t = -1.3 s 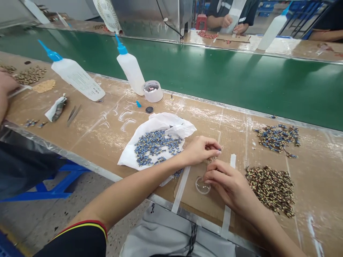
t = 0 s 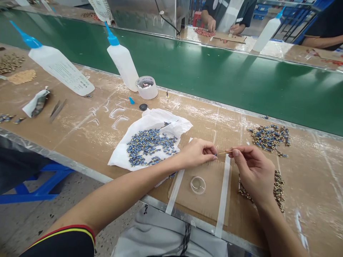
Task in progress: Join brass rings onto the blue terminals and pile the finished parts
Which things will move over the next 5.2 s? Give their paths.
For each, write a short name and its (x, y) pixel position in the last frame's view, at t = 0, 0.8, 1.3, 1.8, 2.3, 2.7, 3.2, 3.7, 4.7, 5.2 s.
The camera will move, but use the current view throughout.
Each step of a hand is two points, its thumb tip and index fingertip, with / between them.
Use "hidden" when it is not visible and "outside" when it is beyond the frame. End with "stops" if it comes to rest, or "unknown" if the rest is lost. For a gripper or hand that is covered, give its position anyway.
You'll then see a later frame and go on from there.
thin wooden toothpick: (226, 152) (223, 154) (222, 153) (205, 185) (198, 184) stops
small brass ring: hidden hidden hidden hidden hidden hidden hidden (233, 156) (219, 154) (217, 157)
left hand: (216, 159)/(217, 157) (216, 159)/(216, 158) (215, 159)/(216, 158) (214, 158)/(216, 158) (216, 156)/(215, 157) (216, 155)/(215, 156) (216, 155)/(215, 156) (215, 155)/(216, 156) (214, 154)/(212, 158) (210, 158)/(209, 161)
right hand: (234, 152)/(232, 151) (228, 154)/(227, 153) (227, 154)/(226, 154) (215, 181)/(212, 184) (250, 150)/(245, 144) (256, 145)/(253, 144) (242, 166)/(244, 169) (234, 158)/(235, 160) (220, 156)/(220, 158) (217, 159)/(219, 165)

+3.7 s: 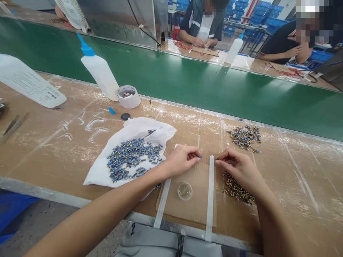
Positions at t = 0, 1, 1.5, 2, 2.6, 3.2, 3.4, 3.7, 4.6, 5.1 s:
small blue terminal: (201, 157) (200, 160) (200, 163) (200, 161) (201, 158) (202, 159) (202, 159) (201, 159) (201, 164) (200, 165)
small brass ring: (216, 159) (204, 158) (202, 161) (202, 160) (204, 159) (204, 158) (204, 158) (204, 158) (204, 163) (202, 164)
left hand: (200, 160)/(201, 161) (199, 159)/(198, 163) (196, 163)/(196, 167) (198, 162)/(196, 166) (200, 158)/(197, 165) (202, 165)/(195, 169) (201, 163)/(194, 169) (200, 163)/(197, 168) (196, 165)/(195, 170) (196, 165)/(195, 170)
right hand: (217, 161)/(218, 162) (204, 161)/(205, 162) (203, 164)/(204, 169) (202, 163)/(204, 165) (206, 161)/(203, 155) (206, 161)/(204, 158) (206, 161)/(203, 159) (204, 162)/(203, 160) (202, 166)/(205, 169) (201, 165)/(203, 169)

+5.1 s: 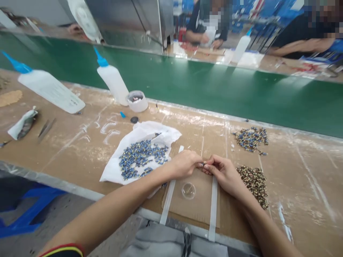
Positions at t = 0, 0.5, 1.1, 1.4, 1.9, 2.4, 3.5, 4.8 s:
thin wooden toothpick: (189, 190) (189, 190) (189, 190) (189, 190) (189, 190) (188, 185) (189, 189) (212, 157)
small blue terminal: (203, 165) (252, 141) hidden hidden hidden hidden hidden hidden
small brass ring: (205, 164) (253, 141) hidden hidden hidden hidden hidden hidden
left hand: (199, 165)/(198, 170) (159, 161)/(158, 158) (146, 162)/(145, 163) (154, 156)/(152, 158) (203, 154)/(207, 157) (200, 153)/(207, 156) (203, 155)/(206, 155) (205, 162)/(207, 161)
right hand: (204, 165)/(206, 169) (252, 140)/(251, 139) (238, 145)/(234, 147) (235, 146)/(232, 149) (226, 151)/(219, 153) (190, 189)/(189, 183) (190, 184)/(187, 190) (215, 157)/(215, 155)

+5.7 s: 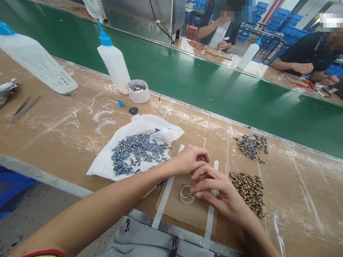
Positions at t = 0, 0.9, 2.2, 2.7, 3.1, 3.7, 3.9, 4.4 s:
small brass ring: hidden hidden (217, 157) (214, 160) (213, 164) (214, 159) stops
left hand: (205, 164)/(209, 165) (207, 164)/(210, 166) (212, 158)/(212, 161) (206, 158)/(208, 163) (205, 164)/(206, 167) (210, 163)/(210, 162) stops
right hand: (197, 193)/(193, 195) (231, 173)/(232, 175) (218, 159)/(217, 159) (213, 162)/(216, 166) (213, 166)/(216, 173) (215, 161)/(215, 162) (216, 161)/(215, 161) (214, 161)/(212, 162)

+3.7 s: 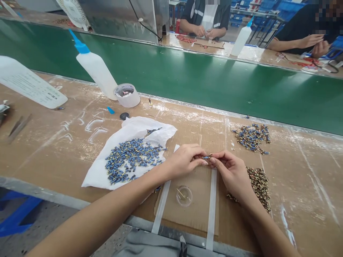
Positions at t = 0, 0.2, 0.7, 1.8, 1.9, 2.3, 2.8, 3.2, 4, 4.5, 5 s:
small blue terminal: (206, 158) (207, 157) (206, 158) (205, 159) (206, 158) (206, 159) (205, 160) (205, 159) (207, 158) (253, 143) hidden
small brass ring: (210, 157) (210, 156) (209, 157) (208, 157) (208, 157) (208, 158) (207, 158) (208, 158) (210, 157) (254, 142) hidden
left hand: (206, 161)/(207, 161) (205, 159)/(204, 163) (205, 160)/(203, 166) (200, 159)/(201, 160) (201, 159)/(202, 160) (202, 161)/(199, 165) (200, 161)/(201, 166) (203, 160)/(200, 164) (205, 160)/(203, 163) (165, 143)/(160, 146) (160, 154)/(164, 158)
right hand: (211, 159)/(211, 160) (211, 159)/(211, 159) (210, 159)/(208, 160) (208, 158)/(208, 163) (209, 157)/(207, 159) (208, 159)/(208, 165) (208, 160)/(209, 168) (212, 155)/(207, 160) (214, 157)/(211, 162) (255, 138)/(254, 141) (250, 141)/(248, 142)

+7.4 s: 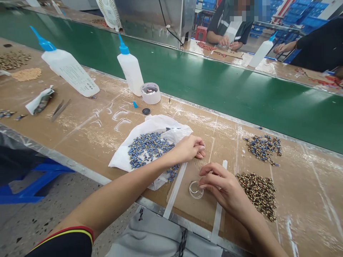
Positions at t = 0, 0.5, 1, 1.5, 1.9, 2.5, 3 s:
thin wooden toothpick: (198, 190) (220, 170) (223, 160) (222, 161) (221, 161) (220, 162) (198, 189)
small blue terminal: (204, 148) (216, 163) stops
left hand: (205, 149)/(206, 152) (217, 164)/(218, 162) (216, 167)/(217, 167) (215, 167)/(217, 167) (215, 168)/(218, 167) (215, 168)/(217, 168) (212, 165)/(217, 167)
right hand: (203, 183)/(200, 190) (226, 167)/(225, 168) (231, 161)/(230, 159) (228, 161)/(228, 160) (226, 161)/(225, 161) (226, 163)/(225, 163) (205, 189)/(199, 192)

